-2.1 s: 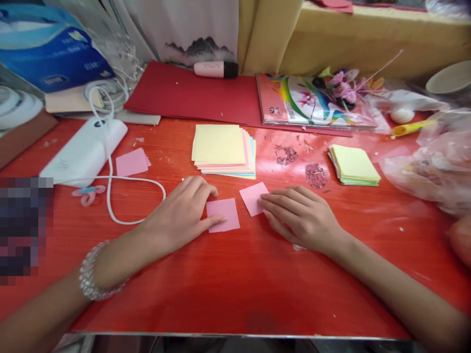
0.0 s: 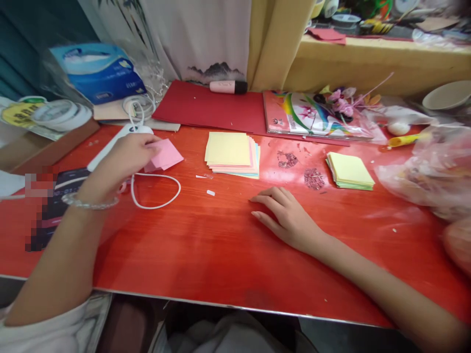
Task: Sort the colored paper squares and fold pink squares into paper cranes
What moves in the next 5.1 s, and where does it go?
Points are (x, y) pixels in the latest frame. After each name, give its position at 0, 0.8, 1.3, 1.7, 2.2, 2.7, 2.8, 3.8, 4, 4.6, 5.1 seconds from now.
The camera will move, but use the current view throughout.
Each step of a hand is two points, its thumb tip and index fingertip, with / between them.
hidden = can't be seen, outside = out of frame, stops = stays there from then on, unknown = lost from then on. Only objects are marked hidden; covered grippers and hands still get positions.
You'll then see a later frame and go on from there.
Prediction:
stack of small pink paper squares: (152, 166) (162, 176) (231, 181) (248, 207) (249, 217) (179, 147) (173, 142) (167, 150) stops
left hand: (162, 148)/(163, 148) (178, 170)/(164, 168) (227, 180)/(227, 169) (241, 208)/(254, 195) (245, 215)/(256, 200) (174, 140)/(186, 133) (166, 138)/(178, 129) (230, 165)/(230, 152) (226, 159)/(228, 156) (229, 164)/(223, 159) (224, 156)/(223, 157)
right hand: (255, 213)/(251, 202) (256, 213)/(250, 202) (259, 213)/(252, 194) (264, 212)/(257, 209) (259, 213)/(258, 214) (254, 221)/(248, 205) stops

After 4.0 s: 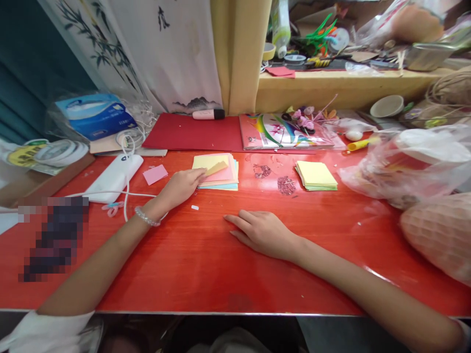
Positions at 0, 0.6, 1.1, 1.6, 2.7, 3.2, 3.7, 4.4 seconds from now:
yellow paper sheet: (212, 164) (214, 168) (212, 165) (213, 168) (247, 205) (241, 189) (236, 195) (238, 210)
left hand: (207, 177)/(211, 173) (211, 181)/(206, 177) (206, 175)/(206, 175) (214, 183)/(207, 177) (228, 219)/(236, 217) (225, 193)/(224, 198) (222, 192)/(222, 185) (223, 191)/(232, 202)
right hand: (232, 232)/(228, 218) (233, 232)/(227, 218) (233, 232)/(228, 218) (233, 232)/(227, 218) (261, 186)/(241, 184) (256, 194)/(243, 182) (241, 209)/(238, 199) (252, 194)/(243, 190)

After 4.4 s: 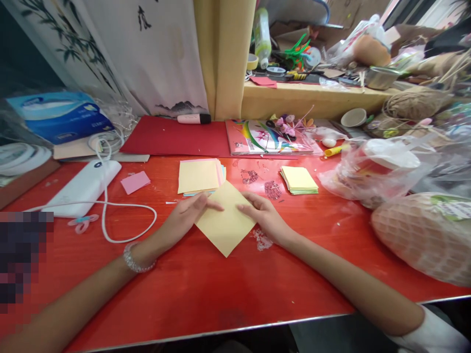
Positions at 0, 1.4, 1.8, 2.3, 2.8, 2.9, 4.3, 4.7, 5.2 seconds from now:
yellow paper sheet: (227, 219) (238, 218) (233, 232) (237, 236) (235, 235) (236, 235) (239, 236) (238, 235) (239, 223)
left hand: (211, 199)/(220, 211) (224, 220)/(231, 202) (226, 214)/(227, 214) (226, 217)/(222, 216) (228, 218)/(221, 223) (228, 218)/(220, 223) (228, 217)/(216, 224) (229, 215)/(216, 223) (234, 227)/(229, 229)
right hand: (241, 202)/(232, 197) (244, 201)/(235, 200) (238, 210)/(227, 215) (235, 211)/(235, 220) (236, 210)/(235, 220) (236, 209)/(235, 220) (235, 209)/(242, 223) (234, 209)/(239, 223) (245, 201)/(245, 213)

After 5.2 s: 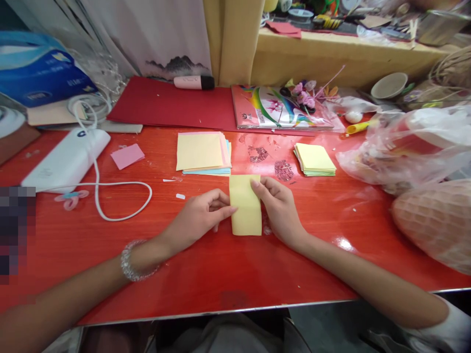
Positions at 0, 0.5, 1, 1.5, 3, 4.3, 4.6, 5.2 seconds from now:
yellow paper sheet: (246, 205) (241, 190) (224, 189) (235, 209) (236, 218) stops
left hand: (239, 209)/(233, 211) (229, 196)/(230, 196) (218, 184)/(216, 179) (228, 193)/(222, 180) (231, 193)/(224, 199) (232, 195)/(216, 206) (231, 193)/(215, 205) (227, 188)/(218, 199)
right hand: (254, 181)/(252, 194) (261, 180)/(256, 191) (253, 187)/(241, 185) (244, 187)/(244, 194) (239, 193)/(242, 202) (238, 194)/(239, 208) (238, 194)/(240, 208) (239, 192)/(248, 207)

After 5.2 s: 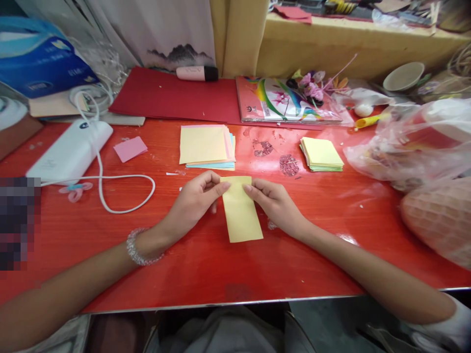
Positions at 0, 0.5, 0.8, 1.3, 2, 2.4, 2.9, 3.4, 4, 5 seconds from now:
yellow paper sheet: (241, 210) (244, 203) (245, 196) (237, 199) (231, 194) (234, 196) (235, 195) (225, 188) (218, 202) (238, 208)
left hand: (231, 182)/(222, 193) (239, 196)/(230, 205) (238, 199)/(221, 215) (222, 185)/(242, 179) (238, 191)/(232, 166) (240, 194)/(235, 169) (238, 188)/(234, 171) (221, 185)/(225, 189) (232, 217)/(244, 206) (226, 205)/(248, 200)
right hand: (244, 185)/(252, 201) (252, 180)/(253, 196) (256, 177)/(253, 191) (270, 165)/(250, 171) (244, 186)/(243, 170) (244, 187)/(241, 168) (247, 183)/(246, 190) (248, 193)/(232, 190) (237, 205)/(231, 215) (243, 203)/(226, 202)

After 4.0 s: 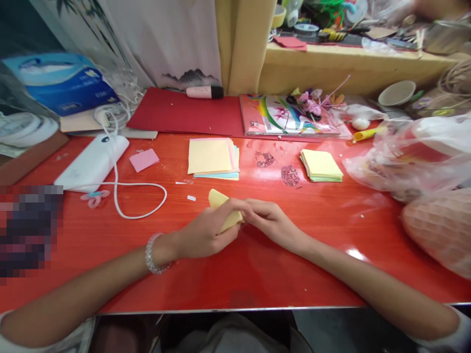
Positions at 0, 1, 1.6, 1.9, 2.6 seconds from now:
yellow paper sheet: (224, 210) (242, 215) (236, 215) (228, 220) hidden
left hand: (237, 224)/(248, 214) (231, 213)/(251, 208) (247, 224)/(231, 216) (232, 213)/(231, 215) (213, 208)/(224, 217)
right hand: (241, 212)/(236, 222) (247, 211)/(231, 210) (238, 219)/(241, 236) (251, 198)/(236, 216) (263, 183)/(255, 175)

